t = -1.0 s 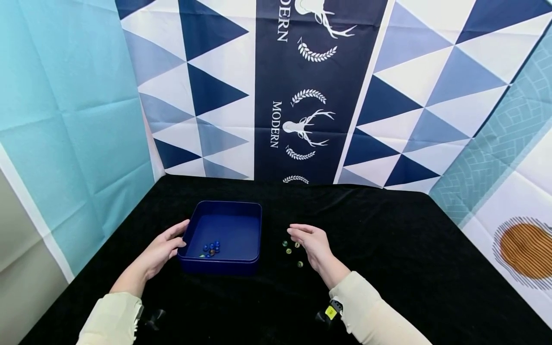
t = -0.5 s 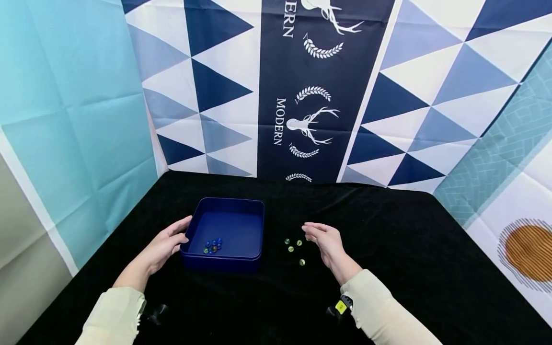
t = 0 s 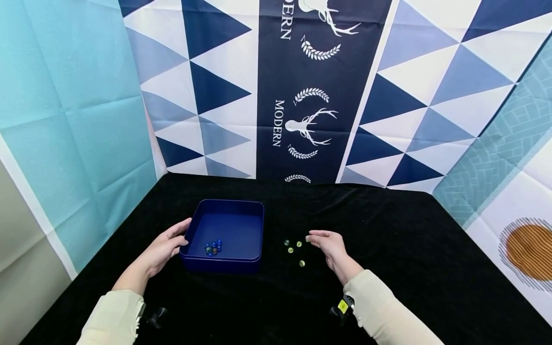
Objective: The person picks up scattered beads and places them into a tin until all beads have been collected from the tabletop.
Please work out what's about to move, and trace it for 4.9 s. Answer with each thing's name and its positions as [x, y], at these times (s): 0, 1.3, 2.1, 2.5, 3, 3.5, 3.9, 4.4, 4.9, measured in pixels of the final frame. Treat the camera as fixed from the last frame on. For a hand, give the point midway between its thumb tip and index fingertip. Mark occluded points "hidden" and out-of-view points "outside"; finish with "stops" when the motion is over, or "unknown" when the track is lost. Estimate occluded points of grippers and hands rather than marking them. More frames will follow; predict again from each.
yellow-green glass bead: [308, 239] [310, 232] [301, 225] [293, 220] [281, 217] [267, 216] [255, 216] [241, 220] [224, 244]
right hand: [318, 235] [320, 232] [311, 223] [302, 219] [290, 216] [276, 214] [264, 214] [250, 217] [249, 217]

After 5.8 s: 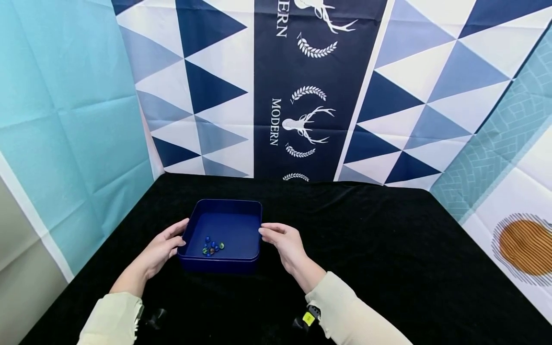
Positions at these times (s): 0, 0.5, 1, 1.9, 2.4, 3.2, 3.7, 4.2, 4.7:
yellow-green glass bead: [300, 262] [300, 262] [300, 262] [301, 261] [301, 259] [297, 244] [285, 235] [273, 230] [257, 224]
right hand: [270, 228] [285, 232] [301, 237] [308, 262] [309, 258] [306, 242] [293, 233] [282, 227] [266, 222]

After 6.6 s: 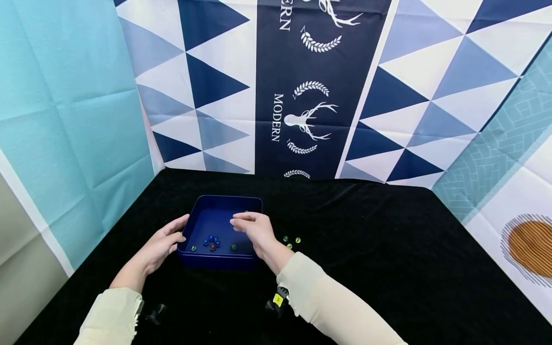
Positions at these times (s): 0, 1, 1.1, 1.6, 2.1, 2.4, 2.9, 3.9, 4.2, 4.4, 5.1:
yellow-green glass bead: [298, 240] [298, 240] [298, 240] [298, 240] [298, 240] [298, 240] [297, 239] [299, 236] [298, 234] [295, 232] [284, 226]
right hand: [241, 219] [262, 227] [265, 227] [282, 231] [300, 230] [308, 231] [306, 236] [308, 234] [307, 232] [304, 231] [292, 223]

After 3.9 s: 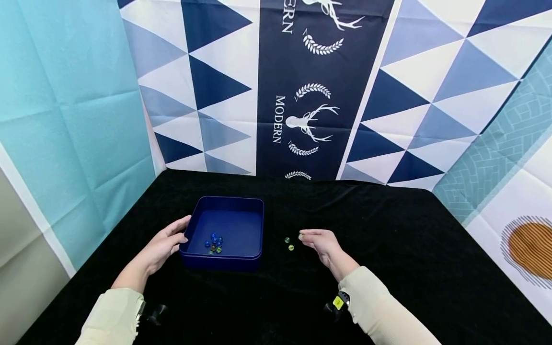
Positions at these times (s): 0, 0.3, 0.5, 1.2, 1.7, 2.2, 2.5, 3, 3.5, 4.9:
yellow-green glass bead: [301, 237] [300, 235] [296, 233] [286, 227] [275, 223] [262, 221] [251, 220] [237, 219] [224, 242] hidden
right hand: [309, 235] [309, 233] [305, 232] [294, 225] [284, 221] [270, 219] [260, 218] [246, 217] [238, 218] [275, 231]

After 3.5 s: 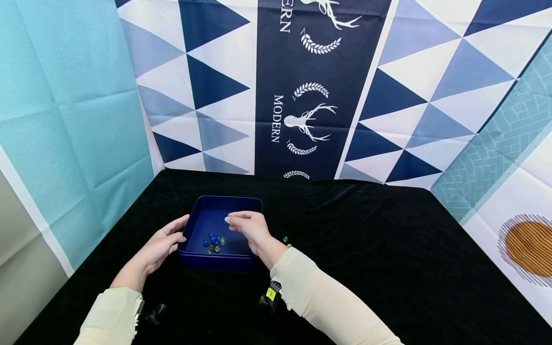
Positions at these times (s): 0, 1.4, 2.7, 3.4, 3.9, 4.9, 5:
yellow-green glass bead: hidden hidden [289, 246] [289, 241] [284, 233] [256, 217] [253, 218]
right hand: [236, 217] [273, 230] [297, 247] [297, 241] [293, 232] [265, 215] [263, 215]

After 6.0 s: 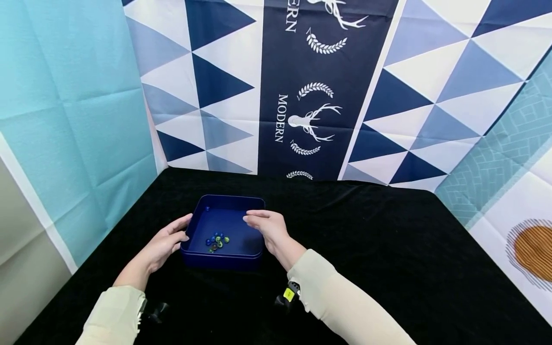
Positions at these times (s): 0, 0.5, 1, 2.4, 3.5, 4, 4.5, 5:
dark green glass bead: hidden hidden hidden [288, 239] [289, 230] [278, 222] [260, 217] [240, 217]
right hand: [254, 215] [267, 220] [284, 223] [296, 240] [297, 227] [286, 219] [269, 213] [252, 211]

